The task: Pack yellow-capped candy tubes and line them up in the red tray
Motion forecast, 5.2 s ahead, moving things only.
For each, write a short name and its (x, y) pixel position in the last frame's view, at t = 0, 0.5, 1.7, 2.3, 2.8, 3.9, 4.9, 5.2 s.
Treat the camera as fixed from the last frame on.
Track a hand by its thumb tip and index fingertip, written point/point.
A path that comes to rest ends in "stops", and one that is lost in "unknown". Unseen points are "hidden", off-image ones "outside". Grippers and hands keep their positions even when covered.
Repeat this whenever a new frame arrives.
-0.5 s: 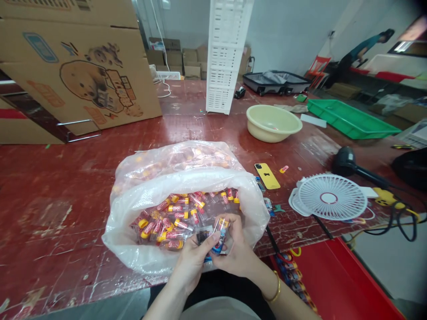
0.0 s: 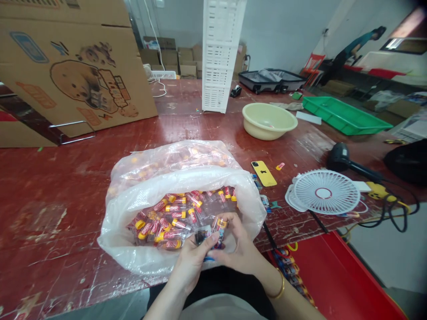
stack of blue printed sleeves: (203, 239) (225, 290) (178, 250) (192, 243) (196, 241) (202, 244) (205, 240) (216, 253)
yellow-capped candy tube: (220, 232) (317, 272) hidden hidden hidden hidden hidden hidden
yellow-capped candy tube: hidden hidden hidden (213, 219) (220, 213) (215, 219) (223, 233) (258, 231)
left hand: (217, 232)/(220, 234) (234, 286)/(240, 281) (192, 242)/(190, 245) (212, 243)/(203, 247) (212, 242)/(203, 234) (219, 242)/(214, 241) (222, 237)/(221, 233) (226, 242)/(227, 236)
right hand: (212, 248)/(218, 227) (325, 268)/(329, 272) unknown

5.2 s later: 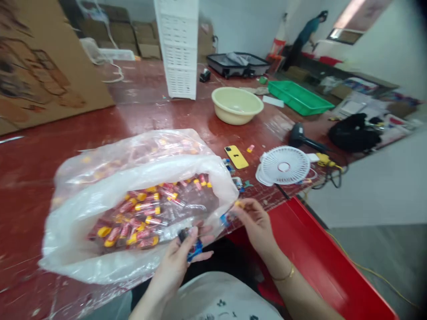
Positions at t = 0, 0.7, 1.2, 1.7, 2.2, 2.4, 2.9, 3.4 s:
stack of blue printed sleeves: (191, 244) (185, 233) (169, 236) (172, 233) (178, 235) (181, 234) (179, 229) (179, 228)
yellow-capped candy tube: hidden hidden hidden (194, 199) (191, 213) (196, 216) (194, 224) (200, 227)
left hand: (199, 230)/(202, 225) (197, 229)/(195, 219) (180, 226)/(183, 225) (191, 232)/(184, 238) (193, 228)/(194, 228) (194, 226)/(198, 224) (194, 220)/(200, 216) (197, 226)/(199, 224)
right hand: (242, 212)/(244, 209) (285, 246)/(289, 243) (196, 196)/(191, 189) (196, 205)/(198, 185) (193, 220)/(193, 203) (198, 218)/(201, 206) (187, 249)/(195, 213) (198, 247)/(198, 215)

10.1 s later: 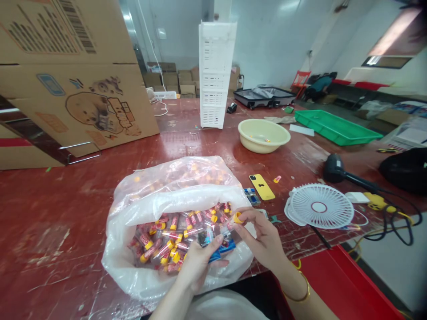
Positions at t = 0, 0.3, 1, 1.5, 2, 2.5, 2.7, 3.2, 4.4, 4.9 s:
stack of blue printed sleeves: (214, 243) (217, 244) (220, 251) (220, 245) (223, 246) (235, 268) (232, 271) (221, 259) (205, 245) (207, 242)
yellow-capped candy tube: (232, 224) (242, 224) (234, 230) (236, 243) (239, 248) (342, 294) outside hidden hidden hidden
yellow-capped candy tube: hidden hidden hidden hidden hidden hidden hidden hidden (222, 218) (217, 239)
left hand: (222, 234)/(224, 235) (229, 244)/(227, 243) (235, 252)/(229, 254) (237, 241)/(238, 240) (241, 249)/(241, 246) (245, 268)/(245, 260) (246, 275)/(246, 269) (233, 257)/(231, 252) (220, 251)/(214, 246) (218, 232)/(222, 234)
right hand: (238, 225)/(240, 223) (246, 226)/(248, 222) (236, 225)/(237, 221) (229, 267)/(236, 237) (231, 270)/(240, 239) (351, 290)/(353, 297) (349, 319)/outside (331, 304)/(338, 299) (223, 222)/(222, 215) (213, 281)/(215, 231)

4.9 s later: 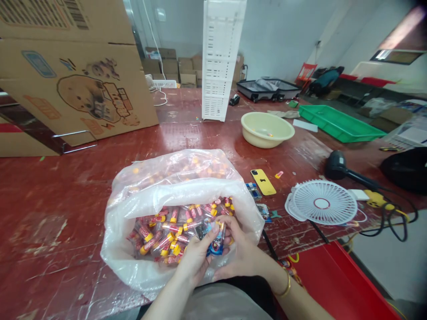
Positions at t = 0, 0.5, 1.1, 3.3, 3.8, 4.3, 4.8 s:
stack of blue printed sleeves: (209, 236) (213, 239) (226, 245) hidden (189, 250) (187, 247) (192, 247)
yellow-capped candy tube: (220, 234) (230, 235) (245, 244) hidden hidden hidden hidden
left hand: (220, 226)/(224, 228) (229, 238)/(229, 239) (242, 245)/(241, 244) unknown
right hand: (215, 275)/(217, 226) (221, 257)/(231, 226) (235, 263)/(245, 236) (254, 180)/(258, 179) (253, 181)/(261, 177) (255, 182)/(265, 178) (242, 193)/(247, 186)

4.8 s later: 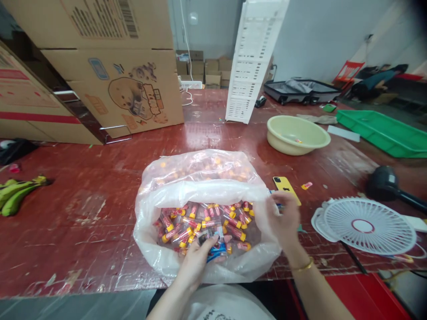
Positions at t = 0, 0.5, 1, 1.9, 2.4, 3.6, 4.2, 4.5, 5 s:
stack of blue printed sleeves: (212, 244) (216, 246) (213, 245) (228, 241) (234, 243) (260, 284) (229, 244) (223, 239) (231, 241)
yellow-capped candy tube: hidden hidden hidden (238, 239) (250, 244) outside hidden hidden hidden
yellow-capped candy tube: hidden hidden hidden hidden hidden hidden hidden (245, 222) (266, 236)
left hand: (220, 234)/(224, 235) (232, 246)/(228, 249) (230, 247)/(222, 249) (240, 234)/(244, 238) (253, 245)/(252, 243) (274, 285)/(270, 276) (241, 242)/(239, 238) (234, 236)/(231, 234) (242, 237)/(243, 242)
right hand: (267, 198)/(273, 192) (229, 213)/(224, 205) (234, 213)/(229, 207) (236, 263)/(238, 228) (239, 264)/(249, 235) outside (246, 216)/(241, 207) (243, 221)/(237, 214) (260, 216)/(263, 224)

